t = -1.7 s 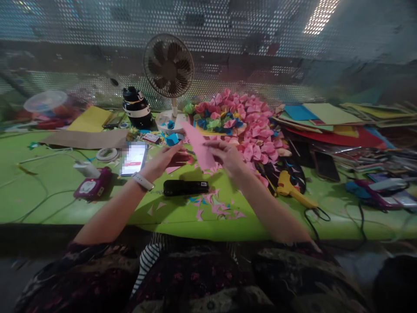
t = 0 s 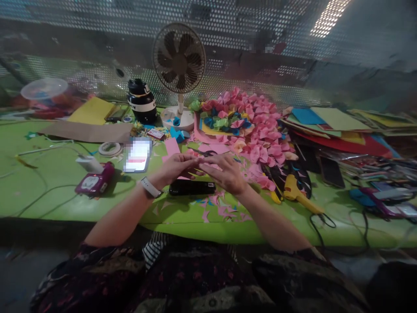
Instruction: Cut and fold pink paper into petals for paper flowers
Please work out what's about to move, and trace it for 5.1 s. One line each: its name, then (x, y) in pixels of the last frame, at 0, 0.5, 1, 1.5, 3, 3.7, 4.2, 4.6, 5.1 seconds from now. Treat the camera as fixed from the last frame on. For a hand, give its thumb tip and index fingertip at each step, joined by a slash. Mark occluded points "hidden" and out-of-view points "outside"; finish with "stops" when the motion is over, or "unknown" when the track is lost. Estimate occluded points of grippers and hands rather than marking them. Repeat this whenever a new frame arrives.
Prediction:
black-handled scissors: (206, 154) (207, 155) (211, 153) (208, 155) (205, 165) stops
long pink paper strip: (173, 150) (180, 165) (183, 165) (190, 171) stops
small pink paper piece: hidden hidden hidden (184, 137) (187, 141) (187, 141) (186, 141) (186, 143) (189, 145)
left hand: (203, 158)/(201, 163) (193, 150)/(192, 154) (186, 142)/(187, 142) (188, 144)/(187, 145) (191, 147)/(186, 149) (191, 147)/(186, 149) (189, 144)/(185, 148) (191, 144)/(185, 149) (192, 146)/(188, 150)
right hand: (205, 171)/(197, 167) (210, 159)/(213, 156) (215, 159)/(218, 160) (206, 166)/(208, 162) (196, 170)/(205, 170) stops

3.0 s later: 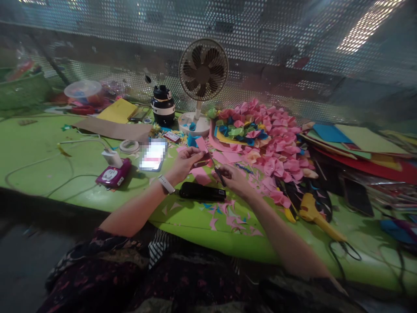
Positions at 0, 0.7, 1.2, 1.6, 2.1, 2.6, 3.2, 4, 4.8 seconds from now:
black-handled scissors: (218, 172) (218, 172) (218, 173) (218, 174) (218, 173) (218, 174) (220, 172) (238, 164) (245, 163)
small pink paper piece: (203, 146) (203, 146) (201, 146) (202, 148) (204, 151) (205, 153) (205, 155) (197, 158) (211, 156)
left hand: (207, 153)/(201, 154) (206, 153)/(201, 154) (205, 149)/(200, 153) (206, 149)/(199, 154) (208, 152)/(202, 156) (207, 151)/(202, 157) (207, 153)/(202, 157) (198, 160)/(194, 163) (210, 154)/(211, 153)
right hand: (209, 176)/(217, 177) (208, 176)/(218, 177) (208, 175)/(220, 178) (208, 176)/(219, 178) (209, 175)/(220, 178) (209, 175)/(220, 178) (212, 172)/(221, 177) (244, 162)/(241, 162) (245, 161)/(242, 158)

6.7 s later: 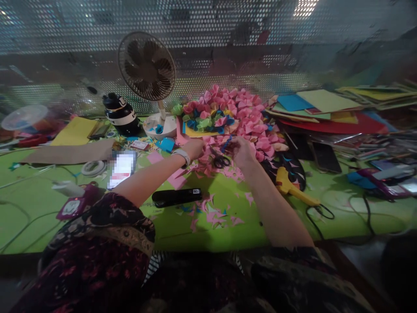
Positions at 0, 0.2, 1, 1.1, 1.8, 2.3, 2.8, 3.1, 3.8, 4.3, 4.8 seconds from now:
small pink paper piece: hidden hidden (204, 150) (203, 151) (196, 152) (194, 154) (194, 155) (194, 156) (193, 157) (190, 158) (189, 157)
blue pen: (229, 143) (231, 144) (226, 153) (223, 155) (211, 153) (205, 161) (210, 158) (213, 156) (210, 152) (207, 162) hidden
left hand: (202, 152)/(205, 151) (200, 150)/(203, 151) (202, 141)/(204, 142) (202, 143)/(205, 144) (192, 152)/(194, 150) (192, 157)/(191, 156) (194, 163)/(193, 162) (195, 166)/(192, 167) (189, 163)/(190, 161) stops
right hand: (230, 139)/(230, 141) (232, 136)/(229, 138) (216, 142)/(219, 148) (213, 143)/(216, 151) (198, 155)/(200, 155) (192, 163)/(191, 164) (195, 159)/(195, 155) (196, 155)/(200, 157) (197, 152)/(201, 155) (193, 158)/(205, 169) (192, 159)/(205, 171)

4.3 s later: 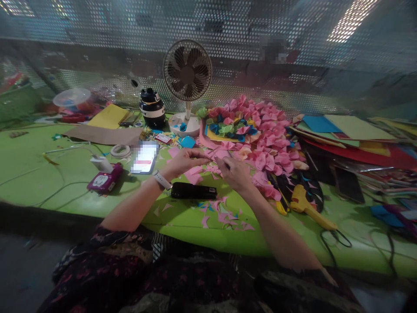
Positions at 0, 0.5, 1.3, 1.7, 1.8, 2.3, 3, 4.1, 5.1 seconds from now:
blue pen: (227, 164) hidden hidden (217, 170) (219, 164) stops
left hand: (209, 162)/(210, 160) (211, 164)/(210, 162) (213, 161)/(211, 161) (212, 158)/(207, 159) (211, 154)/(204, 156) (209, 151)/(205, 153) stops
right hand: (216, 158)/(223, 171) (215, 159)/(224, 173) (213, 160)/(218, 177) (213, 160)/(209, 173) (211, 161)/(208, 164) (209, 165)/(206, 165) (208, 163)/(206, 160) (211, 160)/(207, 161) (209, 163)/(207, 164)

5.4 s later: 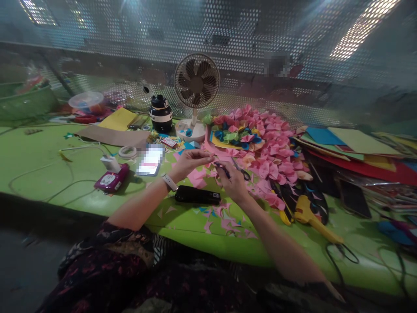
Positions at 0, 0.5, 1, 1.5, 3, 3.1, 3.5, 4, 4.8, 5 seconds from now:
small pink paper piece: (216, 160) (216, 158) (211, 155) (219, 163) (224, 167) (224, 167) (224, 167) (222, 166) (217, 164) (217, 164)
blue pen: (223, 170) (223, 170) (222, 170) (234, 167) (235, 164) (235, 163) (235, 163) (233, 166) (228, 172) (227, 173)
left hand: (214, 159)/(210, 159) (214, 160)/(210, 160) (208, 150)/(202, 154) (214, 167)/(210, 167) (219, 171)/(220, 169) (218, 170)/(220, 168) (218, 171)/(220, 168) (216, 165)/(217, 164) (216, 167)/(214, 167) (217, 168)/(215, 168)
right hand: (216, 168)/(213, 166) (215, 169)/(212, 167) (215, 170)/(212, 168) (226, 167)/(224, 162) (226, 161)/(228, 166) stops

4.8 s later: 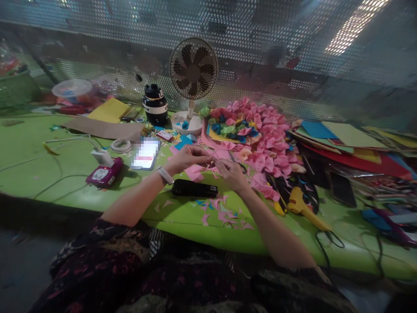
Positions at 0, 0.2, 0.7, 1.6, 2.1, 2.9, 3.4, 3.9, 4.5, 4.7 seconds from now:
left hand: (214, 160)/(211, 160) (214, 161)/(212, 161) (212, 151)/(206, 155) (213, 152)/(210, 153) (213, 150)/(209, 152) (212, 150)/(208, 151) (213, 151)/(211, 152) stops
right hand: (214, 159)/(221, 173) (214, 160)/(221, 173) (211, 162)/(209, 159) (212, 162)/(209, 159) (213, 161)/(210, 158) (212, 160)/(209, 158) (213, 161)/(209, 160) stops

